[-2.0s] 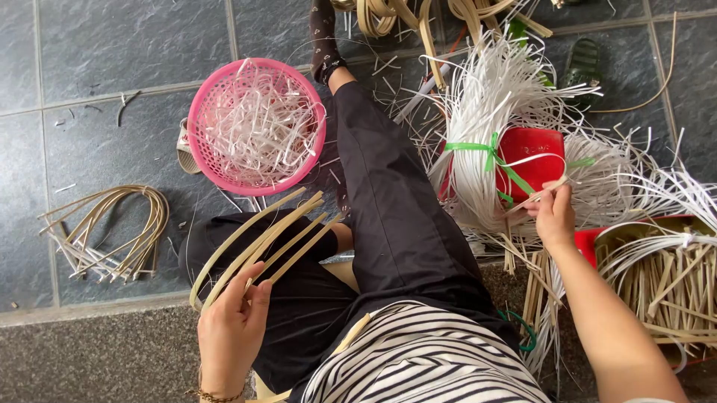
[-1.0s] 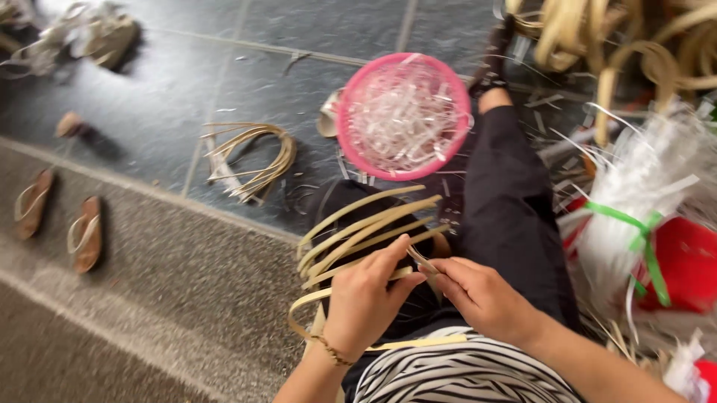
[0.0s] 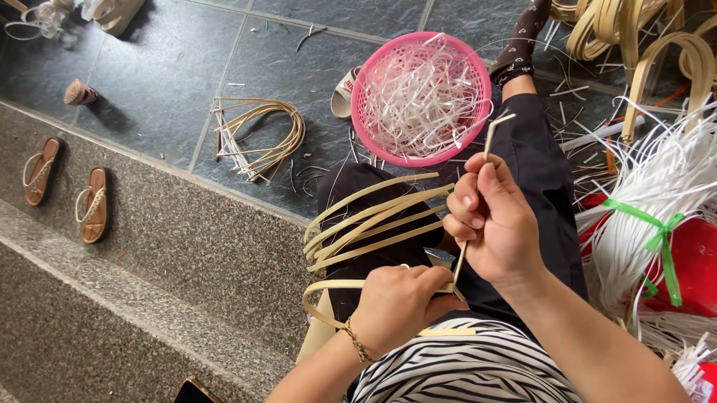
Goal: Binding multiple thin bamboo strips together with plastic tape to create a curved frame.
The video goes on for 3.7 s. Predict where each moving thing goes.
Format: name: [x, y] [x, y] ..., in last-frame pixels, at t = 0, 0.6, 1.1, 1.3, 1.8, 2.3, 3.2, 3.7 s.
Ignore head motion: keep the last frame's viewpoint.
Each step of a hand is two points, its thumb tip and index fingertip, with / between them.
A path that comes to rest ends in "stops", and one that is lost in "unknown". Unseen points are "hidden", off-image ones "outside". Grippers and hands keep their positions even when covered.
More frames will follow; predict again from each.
short bamboo strip with bent ends: [474, 213] [483, 193] [490, 271] [476, 273] [444, 294] [444, 299] [427, 283] [423, 290]
long U-shaped bamboo strip: [307, 298] [303, 293] [307, 277] [307, 277] [305, 276] [312, 280] [337, 277] hidden
left hand: [464, 310]/[447, 285] [441, 281]/[426, 251] [363, 233]/[376, 213] [375, 232]/[389, 210] [421, 251]/[427, 237] [432, 263]/[440, 252] [408, 238]/[408, 230] [397, 248]/[399, 243]
right hand: [491, 168]/[476, 170] [517, 171]/[506, 176] [504, 258]/[490, 259] [480, 264]/[465, 252] [439, 291]/[432, 284] [432, 289]/[437, 290] [384, 307]/[397, 300] [534, 279]/[525, 277]

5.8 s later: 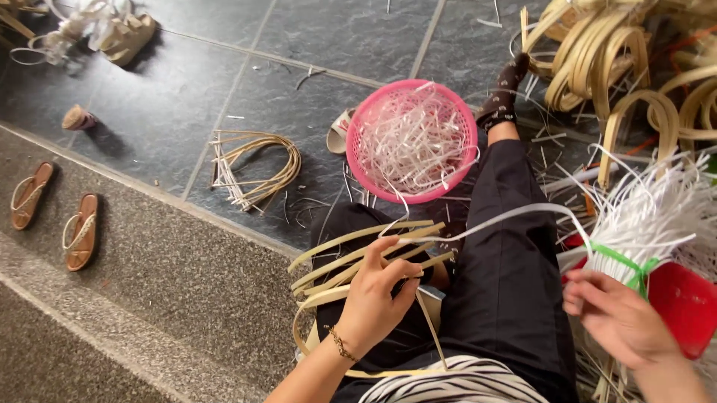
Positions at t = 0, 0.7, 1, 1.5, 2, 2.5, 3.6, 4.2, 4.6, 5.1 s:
short bamboo strip with bent ends: [429, 322] [436, 330] [435, 332] [438, 333] [441, 339] [444, 338] [448, 336] [451, 343] [439, 349] [434, 331]
white plastic tape strand: [493, 219] [473, 235] [470, 241] [438, 250] [453, 270] [470, 262] [458, 264] [453, 290] [448, 325] [490, 306]
left hand: [415, 281]/[414, 271] [438, 295]/[437, 285] [438, 296]/[439, 286] [437, 304]/[445, 292] [447, 309]/[448, 299] [454, 304]/[442, 301] [449, 311]/[452, 303] [444, 324]/[452, 317] [433, 330]/[438, 320] [426, 298]/[427, 293]
right hand: [589, 290]/[574, 281] [461, 307]/[461, 299] [461, 313]/[450, 307] [450, 281]/[447, 271] [452, 281]/[462, 285] [455, 303]/[459, 295] [451, 314]/[462, 316] [454, 290]/[461, 289] [426, 332]/[414, 328] [512, 325]/[509, 324]

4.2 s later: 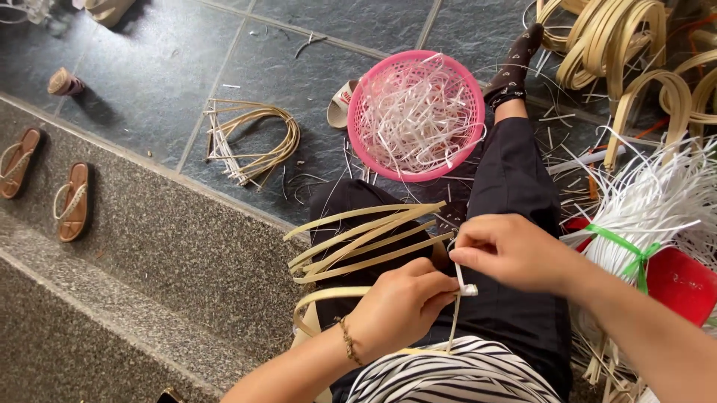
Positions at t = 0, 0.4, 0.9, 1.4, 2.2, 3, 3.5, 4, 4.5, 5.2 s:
short bamboo strip with bent ends: [455, 319] [442, 325] [436, 307] [439, 304] [460, 321] [454, 322] [421, 316] [457, 292] [491, 257] [481, 327]
long U-shaped bamboo strip: [297, 313] [295, 308] [300, 313] [293, 312] [307, 310] [303, 314] [284, 333] [316, 339] [316, 330] [331, 344]
white plastic tape strand: [457, 266] [450, 301] [494, 281] [514, 257] [431, 200] [508, 349] [518, 266] [508, 214] [541, 244] [529, 298]
left hand: [448, 301]/[456, 293] [437, 307]/[442, 296] [429, 275]/[430, 270] [438, 271]/[422, 265] [450, 302]/[452, 297] [441, 300]/[452, 283] [427, 294]/[420, 282] [435, 299]/[440, 292] [424, 256]/[419, 246] [410, 287]/[400, 282]
right hand: [458, 266]/[464, 265] [428, 308]/[416, 305] [516, 301]/[513, 299] [534, 270]/[528, 272] [426, 244]/[443, 259] [472, 270]/[465, 289] [526, 241]/[514, 226] [474, 289]/[449, 278] [428, 300]/[418, 276] [453, 264]/[431, 255]

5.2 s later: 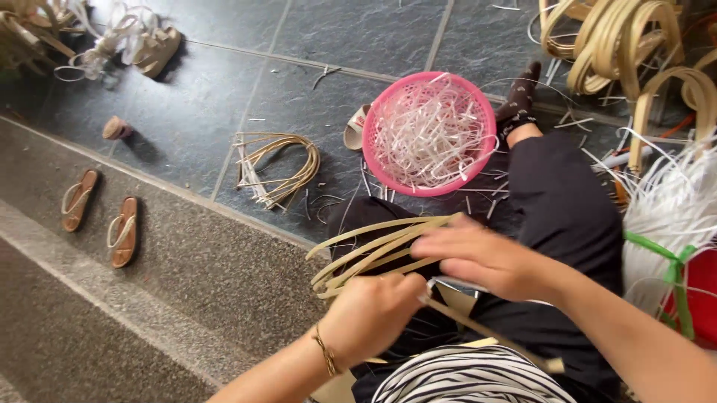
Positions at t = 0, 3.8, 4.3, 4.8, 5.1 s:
short bamboo strip with bent ends: [491, 334] hidden [467, 249] [479, 300] [475, 291]
long U-shaped bamboo strip: [342, 354] hidden [306, 382] [313, 342] [317, 344]
white plastic tape strand: [538, 301] hidden [410, 268] [526, 303] [424, 259]
left hand: [416, 295]/[407, 291] [210, 394]/outside [404, 281]/[394, 261] [396, 283]/[391, 275] [413, 290]/[406, 279]

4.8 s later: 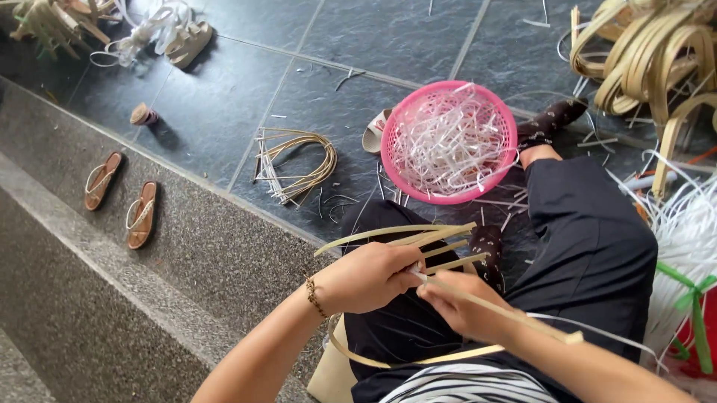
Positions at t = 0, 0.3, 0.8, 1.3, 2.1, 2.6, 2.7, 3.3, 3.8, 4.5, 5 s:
short bamboo strip with bent ends: [500, 310] [498, 300] [465, 287] [453, 283] [499, 295] [490, 300] [487, 286] [460, 316] [497, 320] [525, 339] [533, 325]
long U-shaped bamboo strip: [332, 330] [335, 334] [334, 335] [335, 335] [340, 334] [336, 335] [333, 336] [335, 333] [345, 338] [344, 331] [344, 343]
white plastic tape strand: [549, 318] [450, 262] [448, 272] [453, 285] [458, 311] [441, 313] [510, 303] [429, 338] [496, 279] [628, 277] [460, 327]
left hand: [420, 282]/[414, 275] [435, 291]/[428, 281] [431, 286]/[429, 280] [433, 290]/[423, 286] [442, 285]/[431, 282] [432, 275]/[433, 275] [427, 272]/[441, 271] [399, 291]/[392, 284] [436, 302]/[421, 299] [447, 315]/[438, 309] [454, 307]/[442, 303]
right hand: [431, 298]/[430, 290] [474, 257]/[455, 241] [464, 283]/[468, 280] [473, 296]/[464, 300] [470, 331]/[467, 335] [467, 354]/[457, 345] [465, 350]/[444, 326] [478, 286]/[473, 280] [473, 289]/[488, 306] [461, 299]/[453, 308] [464, 360]/[455, 373]

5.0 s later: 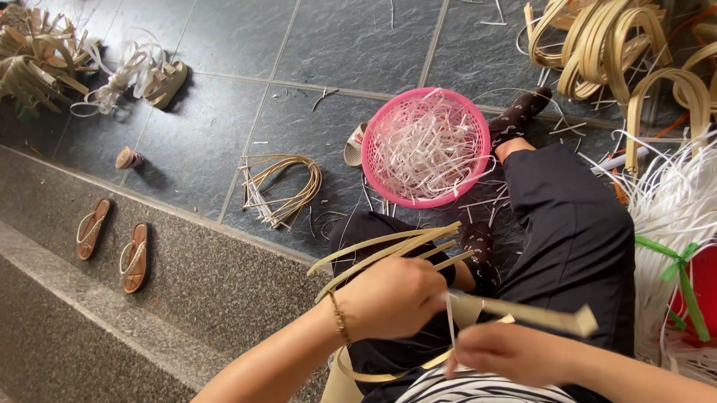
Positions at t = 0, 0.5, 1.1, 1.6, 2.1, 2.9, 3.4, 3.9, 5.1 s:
short bamboo strip with bent ends: [520, 312] [516, 342] [538, 272] hidden hidden [460, 272] [491, 320] [486, 290] [489, 299]
long U-shaped bamboo strip: [338, 358] [343, 354] [379, 351] [436, 275] [414, 288] [327, 334] [458, 309] [361, 346] [364, 346]
white plastic tape strand: [451, 325] [468, 297] [503, 273] [505, 232] [507, 202] [523, 287] [517, 270] [454, 256] [461, 256]
left hand: [442, 306]/[430, 304] [446, 321]/[445, 317] [311, 287]/[292, 248] outside outside [404, 269]/[394, 269] [431, 310]/[415, 304] [430, 285]/[421, 284] [439, 288]/[425, 289]
right hand: [460, 357]/[455, 371] [454, 332]/[447, 342] [515, 320]/[497, 306] [522, 197]/[529, 203] [505, 217]/[505, 215] [444, 298]/[431, 292] [446, 279]/[460, 287] [468, 247]/[467, 255] [478, 245]/[480, 263]

